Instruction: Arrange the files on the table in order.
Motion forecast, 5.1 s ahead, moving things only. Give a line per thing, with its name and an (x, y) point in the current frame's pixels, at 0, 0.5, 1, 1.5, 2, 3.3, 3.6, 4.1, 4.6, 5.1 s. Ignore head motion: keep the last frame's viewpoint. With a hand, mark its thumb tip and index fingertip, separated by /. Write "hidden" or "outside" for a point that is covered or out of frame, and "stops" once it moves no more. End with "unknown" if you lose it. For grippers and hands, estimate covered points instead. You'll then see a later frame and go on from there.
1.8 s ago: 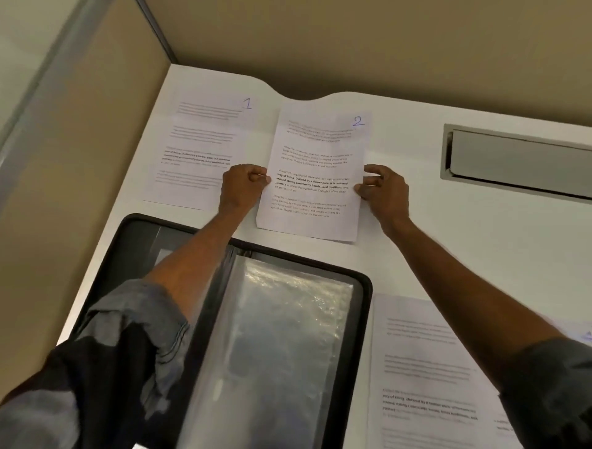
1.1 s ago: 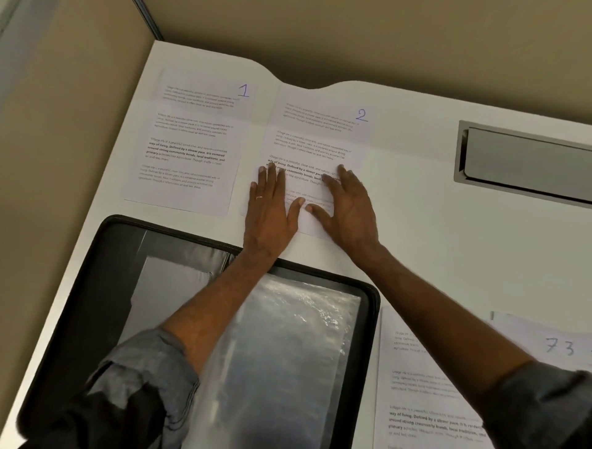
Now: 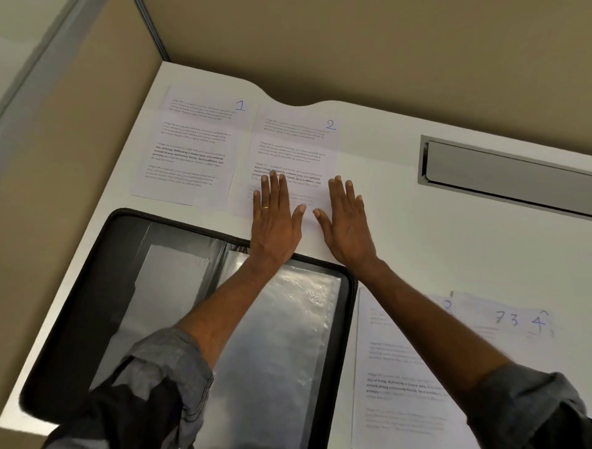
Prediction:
printed sheet numbered 3: (509, 352) (509, 352) (509, 352) (509, 352) (493, 381) (558, 411) outside (554, 418) (566, 411) (571, 424)
printed sheet numbered 5: hidden hidden hidden hidden hidden hidden hidden hidden (483, 385) (517, 386)
left hand: (303, 206)/(280, 179) (396, 286)/(378, 247) (507, 409)/(486, 359) (512, 447)/(501, 401) (496, 446)/(500, 409) outside/(489, 416) outside/(523, 433) (542, 448)/(515, 426) (516, 437)/(492, 414) outside/(519, 434)
right hand: (321, 212)/(337, 185) (411, 292)/(429, 261) (534, 421)/(545, 383) outside/(553, 418) (540, 430)/(536, 400) outside outside outside outside outside

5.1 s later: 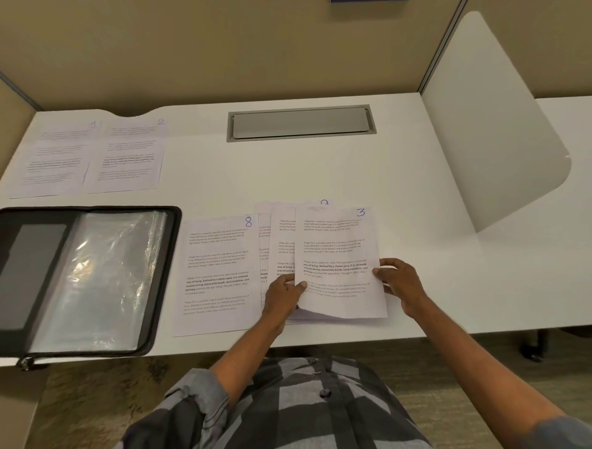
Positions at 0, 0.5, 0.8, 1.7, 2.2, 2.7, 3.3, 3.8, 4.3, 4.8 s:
printed sheet numbered 3: (339, 262) (308, 238) (256, 199) (201, 151) stops
printed sheet numbered 5: (287, 259) (287, 259) (287, 259) (287, 259) (287, 259) (287, 259) (287, 259) (287, 259) (310, 270) (311, 276)
left hand: (305, 281)/(297, 277) (266, 266)/(265, 261) (217, 229)/(218, 224) (169, 170)/(160, 161) (192, 170)/(186, 157) (198, 172)/(189, 155) (237, 225)/(231, 203) (290, 297)/(277, 266) (287, 322)/(278, 290) (283, 320)/(278, 284)
right hand: (375, 270)/(376, 266) (341, 244)/(345, 240) (290, 202)/(293, 196) (226, 153)/(233, 146) (205, 173)/(215, 158) (204, 164)/(215, 149) (253, 215)/(261, 197) (305, 281)/(315, 257) (317, 305)/(342, 272) (338, 286)/(347, 282)

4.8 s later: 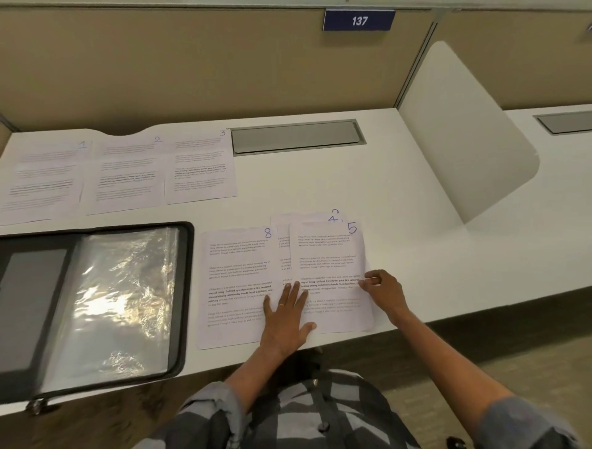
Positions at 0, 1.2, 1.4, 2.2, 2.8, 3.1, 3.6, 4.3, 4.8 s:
printed sheet numbered 4: (331, 219) (329, 264) (328, 264) (352, 257) (374, 226) (351, 215) (295, 174) (271, 158) (269, 155)
printed sheet numbered 5: (330, 277) (270, 277) stops
left hand: (315, 320)/(304, 287) (246, 293)/(233, 272) (273, 299)/(265, 274) (316, 305)/(298, 279) (341, 247)/(337, 248) (322, 235)/(315, 233) (266, 186)/(260, 186) (246, 170)/(240, 166) (268, 177)/(261, 165)
right hand: (361, 282)/(367, 278) (328, 277)/(341, 260) (327, 280)/(347, 256) (386, 261)/(386, 259) (412, 222)/(407, 220) (391, 214)/(384, 205) (334, 177)/(330, 165) (305, 159)/(302, 148) (281, 180)/(284, 164)

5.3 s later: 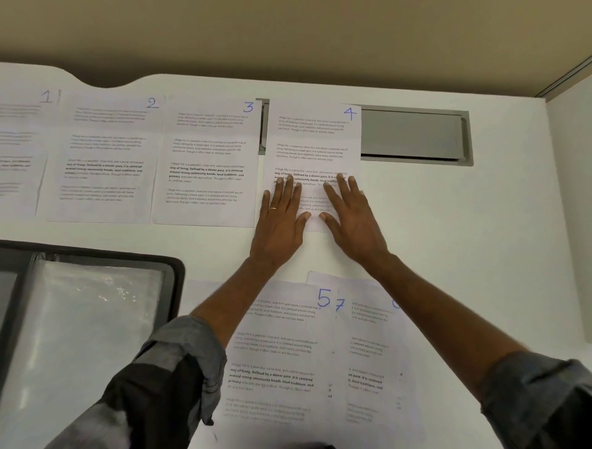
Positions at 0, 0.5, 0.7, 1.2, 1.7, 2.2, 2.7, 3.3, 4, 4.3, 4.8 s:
printed sheet numbered 5: (274, 363) (274, 363) (274, 363) (274, 363) (274, 363) (273, 366) (285, 382) (348, 349) (430, 207) (426, 181) (414, 174)
left hand: (306, 213)/(295, 185) (324, 275)/(314, 240) (338, 322)/(327, 283) (335, 411)/(321, 370) (285, 412)/(267, 374) (256, 410)/(227, 368) (241, 415)/(217, 373) (289, 368)/(284, 352) (383, 217)/(374, 207) (384, 188)/(375, 180) (410, 201)/(396, 176)
right hand: (325, 213)/(332, 185) (350, 278)/(356, 243) (361, 326)/(366, 286) (359, 416)/(366, 372) (331, 427)/(345, 383) (312, 418)/(337, 384) (334, 421)/(345, 404) (399, 394)/(401, 386) (489, 239)/(489, 227) (476, 205)/(476, 196) (447, 205)/(455, 185)

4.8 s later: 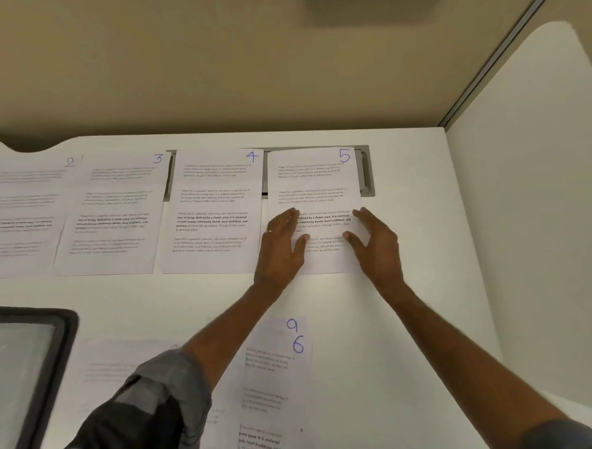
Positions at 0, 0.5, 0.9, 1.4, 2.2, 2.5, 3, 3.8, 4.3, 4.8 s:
printed sheet numbered 6: (265, 407) (265, 407) (265, 407) (265, 407) (265, 407) (258, 436) (267, 436) (402, 308) (415, 219) (412, 208)
left hand: (306, 236)/(293, 212) (306, 244)/(297, 217) (298, 273)/(290, 243) (242, 371)/(233, 327) outside outside/(224, 448) outside/(221, 442) (348, 331)/(340, 313) (382, 243)/(373, 229) (391, 236)/(392, 217)
right hand: (344, 237)/(353, 217) (321, 257)/(332, 230) (313, 281)/(326, 251) (258, 367)/(273, 328) outside outside outside (467, 343)/(470, 320) (472, 262)/(465, 231) (425, 242)/(433, 225)

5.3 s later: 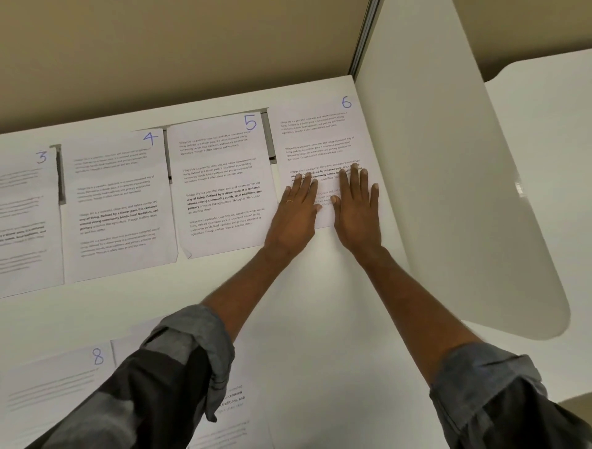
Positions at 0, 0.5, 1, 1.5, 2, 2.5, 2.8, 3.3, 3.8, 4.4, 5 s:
printed sheet numbered 7: (128, 350) (128, 350) (128, 350) (158, 404) (180, 423) (199, 410) (238, 392) (332, 370) (249, 387) (101, 420) (76, 422)
printed sheet numbered 8: (54, 398) (54, 398) (54, 398) outside outside outside stops
printed sheet numbered 9: (236, 393) (236, 393) (236, 393) (204, 408) (230, 446) outside stops
left hand: (314, 207)/(311, 184) (283, 266)/(276, 237) (196, 396)/(194, 356) outside outside outside outside outside/(248, 436) outside outside outside
right hand: (340, 196)/(349, 174) (301, 266)/(316, 234) (222, 395)/(239, 349) outside outside outside/(214, 444) (273, 442)/(279, 425) (380, 425)/(380, 417) (298, 429)/(299, 408) outside outside/(119, 429)

